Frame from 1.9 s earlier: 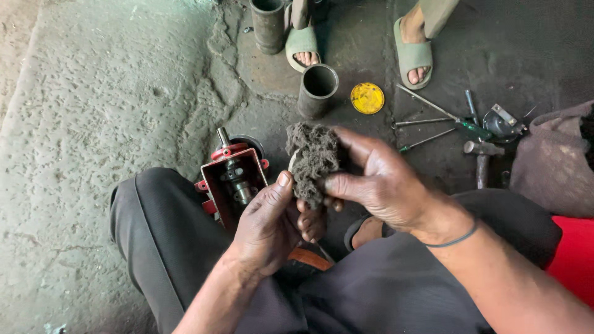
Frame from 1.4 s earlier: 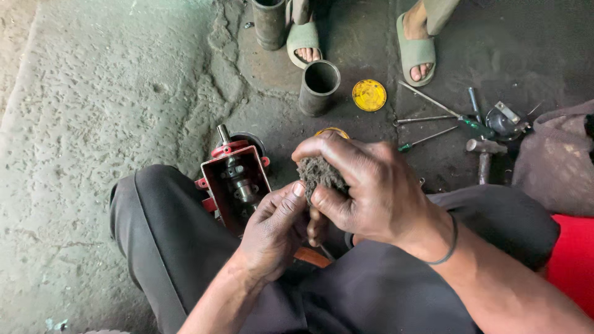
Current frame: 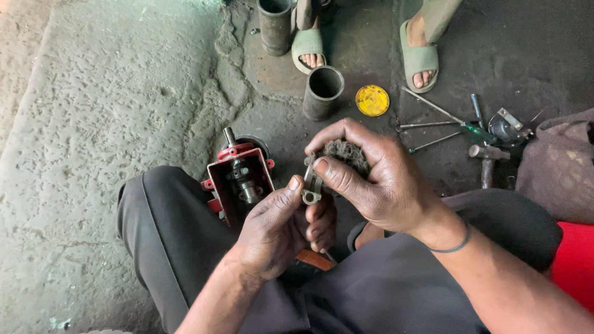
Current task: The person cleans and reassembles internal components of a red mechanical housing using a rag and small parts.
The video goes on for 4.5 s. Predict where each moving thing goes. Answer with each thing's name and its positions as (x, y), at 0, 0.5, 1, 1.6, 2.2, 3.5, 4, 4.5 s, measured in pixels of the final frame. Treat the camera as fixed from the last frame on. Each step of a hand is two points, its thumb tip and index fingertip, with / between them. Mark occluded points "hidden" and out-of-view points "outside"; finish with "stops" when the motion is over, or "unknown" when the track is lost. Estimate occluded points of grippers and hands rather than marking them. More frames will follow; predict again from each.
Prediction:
dirty gray rag wad: (342, 158) (361, 150) (343, 163) (348, 151) (349, 131) (362, 129) (340, 141) (341, 142)
curved metal bearing cap: (312, 184) (324, 177) (317, 181) (310, 168) (301, 165) (319, 177) (323, 180) (334, 184)
left hand: (292, 177)/(310, 218) (320, 196)/(324, 216) (320, 197)/(316, 215) (302, 185)/(317, 158) (271, 167)/(307, 155) (330, 206)/(287, 126) (334, 201)/(289, 123) (345, 207)/(298, 125)
right hand: (322, 160)/(312, 150) (353, 130)/(344, 135) (322, 176)/(322, 158) (347, 134)/(346, 127) (356, 152)/(355, 114) (357, 136)/(345, 118) (329, 151)/(330, 133) (332, 153)/(332, 139)

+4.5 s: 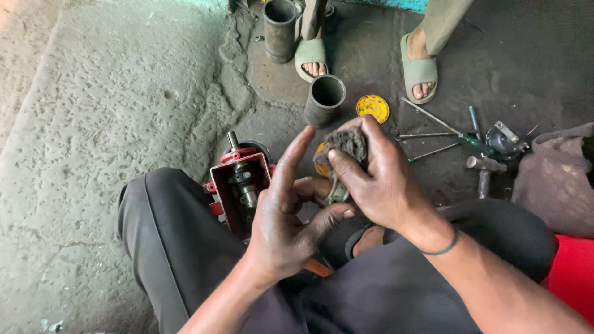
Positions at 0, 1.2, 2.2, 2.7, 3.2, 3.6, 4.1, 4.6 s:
dirty gray rag wad: (343, 150) (372, 144) (318, 148) (298, 135) (300, 104) (308, 121) (315, 123) (321, 128)
curved metal bearing cap: (336, 190) (329, 196) (304, 191) (286, 156) (266, 134) (287, 142) (297, 141) (302, 148)
left hand: (346, 213)/(302, 132) (336, 221)/(296, 140) (286, 196)/(312, 144) (287, 170)/(285, 114) (267, 150)/(255, 93) (276, 162)/(274, 98) (288, 165)/(292, 96) (292, 168)/(294, 98)
right hand: (334, 160)/(334, 147) (389, 125)/(359, 126) (311, 159)/(301, 141) (321, 141)/(292, 111) (292, 118)/(288, 96) (301, 132)/(297, 115) (303, 133)/(304, 117) (312, 137)/(311, 121)

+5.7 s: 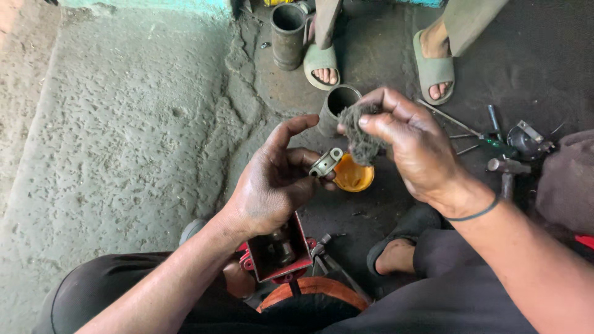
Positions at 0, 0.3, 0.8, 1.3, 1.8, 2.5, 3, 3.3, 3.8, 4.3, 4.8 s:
dirty gray rag wad: (362, 132) (348, 143) (360, 134) (326, 165) (355, 151) (363, 111) (289, 161) (281, 160) (298, 151) (299, 135) (331, 100)
curved metal bearing cap: (326, 163) (329, 170) (306, 153) (305, 167) (298, 174) (299, 181) (293, 156) (289, 140) (283, 114) (315, 155) (343, 190)
left hand: (313, 189)/(316, 120) (320, 194)/(323, 127) (293, 176)/(317, 126) (297, 186)/(322, 139) (251, 115)/(326, 130) (234, 103)/(348, 130) (243, 117)/(332, 129) (217, 106)/(311, 98) (164, 80)/(288, 69) (223, 97)/(312, 95) (294, 134)/(371, 163)
right hand: (365, 120)/(355, 116) (342, 151)/(335, 140) (369, 120)/(348, 114) (312, 170)/(307, 156) (348, 138)/(336, 122) (351, 115)/(355, 90) (306, 156)/(297, 157) (291, 184)/(279, 181) (312, 166)/(298, 161) (281, 163)/(280, 143) (332, 111)/(327, 100)

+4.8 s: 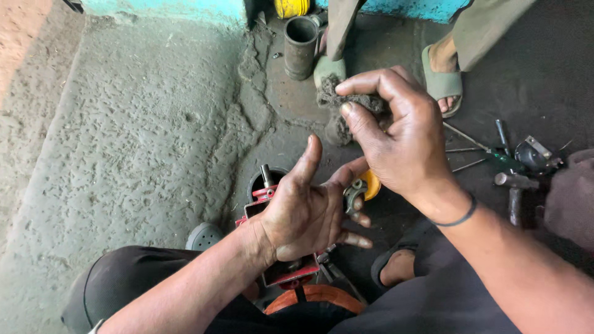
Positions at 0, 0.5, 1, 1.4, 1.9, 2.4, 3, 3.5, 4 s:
dirty gray rag wad: (345, 108) (318, 161) (349, 143) (347, 152) (351, 156) (348, 158) (350, 154) (361, 153) (354, 151)
curved metal bearing cap: (353, 196) (346, 186) (340, 175) (329, 174) (333, 175) (336, 177) (344, 176) (341, 168) (336, 170)
left hand: (308, 139)/(381, 171) (278, 117)/(358, 144) (287, 125)/(368, 155) (281, 115)/(347, 119) (342, 175)/(335, 109) (332, 193)/(327, 109) (341, 197)/(336, 109) (336, 187)/(331, 104) (333, 191)/(333, 112)
right hand: (345, 118)/(342, 108) (330, 190)/(327, 184) (358, 146)/(354, 138) (376, 164)/(357, 142) (359, 170)/(351, 152) (351, 172)/(339, 155) (356, 165)/(348, 152) (367, 156)/(363, 142) (353, 164)/(357, 151)

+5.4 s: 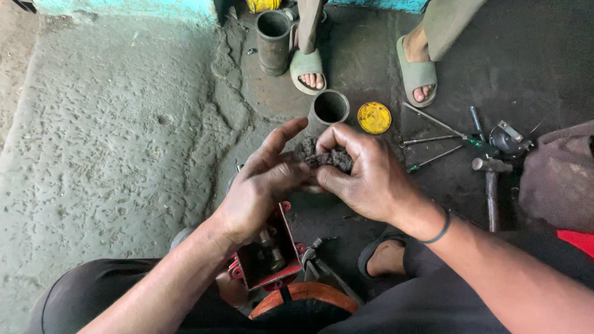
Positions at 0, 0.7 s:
dirty gray rag wad: (323, 157) (291, 157)
left hand: (300, 173)/(303, 121) (261, 125)/(296, 133)
right hand: (320, 174)/(325, 158) (302, 188)/(289, 167)

